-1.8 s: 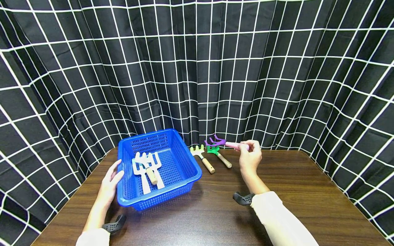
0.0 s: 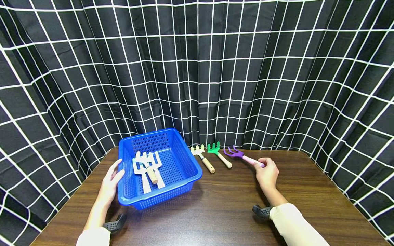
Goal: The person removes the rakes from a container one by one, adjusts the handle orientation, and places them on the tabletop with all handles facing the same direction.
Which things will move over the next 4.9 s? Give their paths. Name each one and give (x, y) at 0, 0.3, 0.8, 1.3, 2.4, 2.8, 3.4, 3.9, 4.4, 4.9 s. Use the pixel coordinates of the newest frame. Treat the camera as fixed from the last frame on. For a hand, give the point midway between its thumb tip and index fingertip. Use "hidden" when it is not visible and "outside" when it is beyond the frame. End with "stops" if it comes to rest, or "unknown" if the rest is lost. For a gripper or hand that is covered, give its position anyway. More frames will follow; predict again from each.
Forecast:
right hand: (262, 162) (259, 166) (257, 167) (256, 167) (240, 149) (223, 145) (202, 147) (187, 152) (175, 158) (172, 161)

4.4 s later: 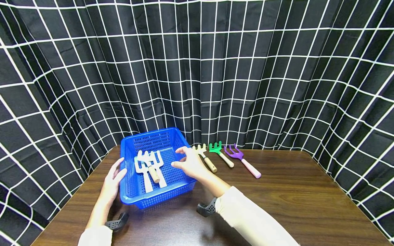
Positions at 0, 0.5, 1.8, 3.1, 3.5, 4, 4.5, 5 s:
light blue plastic rake: (159, 171) (159, 171) (159, 171) (162, 168) (163, 167) (165, 160) (167, 156) (170, 152)
whitish rake with wooden handle: (150, 167) (150, 167) (150, 167) (153, 167) (153, 166) (153, 162) stops
right hand: (178, 158) (174, 160) (164, 180) (166, 180) (167, 179) (169, 169) (172, 158) (176, 150)

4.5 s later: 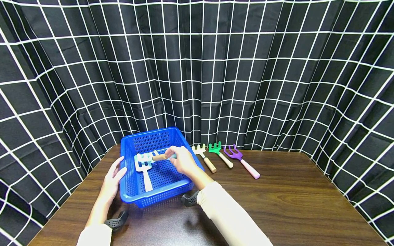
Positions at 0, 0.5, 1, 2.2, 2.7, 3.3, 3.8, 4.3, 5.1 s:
light blue plastic rake: (167, 155) (170, 151) (171, 149) (173, 147) (181, 143) (190, 139) (195, 138) (204, 136) (234, 141)
whitish rake with wooden handle: (153, 159) (154, 159) (158, 159) (159, 169) stops
right hand: (172, 158) (176, 150) (177, 148) (180, 148) (191, 144) (203, 140) (210, 139) (222, 138) (252, 143)

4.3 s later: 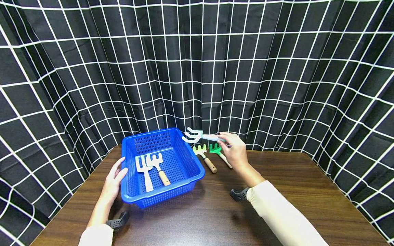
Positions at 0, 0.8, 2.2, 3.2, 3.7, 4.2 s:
light blue plastic rake: (204, 137) (235, 141) (263, 154) (262, 159) stops
right hand: (222, 139) (253, 143) (282, 158) (280, 169) stops

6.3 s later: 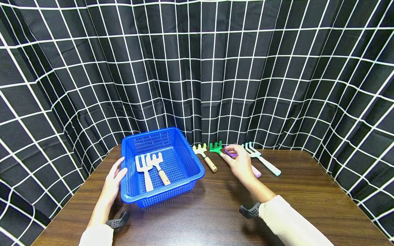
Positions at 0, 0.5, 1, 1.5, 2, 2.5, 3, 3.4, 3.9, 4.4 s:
right hand: (228, 153) (216, 155) (208, 155) (199, 156) (189, 158) (179, 160) (172, 161) (169, 163) (167, 167) (164, 175)

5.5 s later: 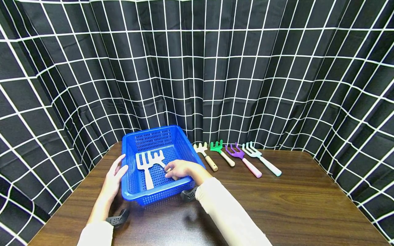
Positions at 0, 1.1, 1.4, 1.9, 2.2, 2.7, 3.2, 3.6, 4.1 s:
whitish rake with wooden handle: (164, 165) (169, 158) (169, 157) (171, 159) (174, 157) (180, 156) (188, 160) (190, 159) (197, 157)
right hand: (169, 174) (177, 155) (179, 153) (182, 146) (183, 143) (192, 142) (201, 145) (207, 147) (218, 145)

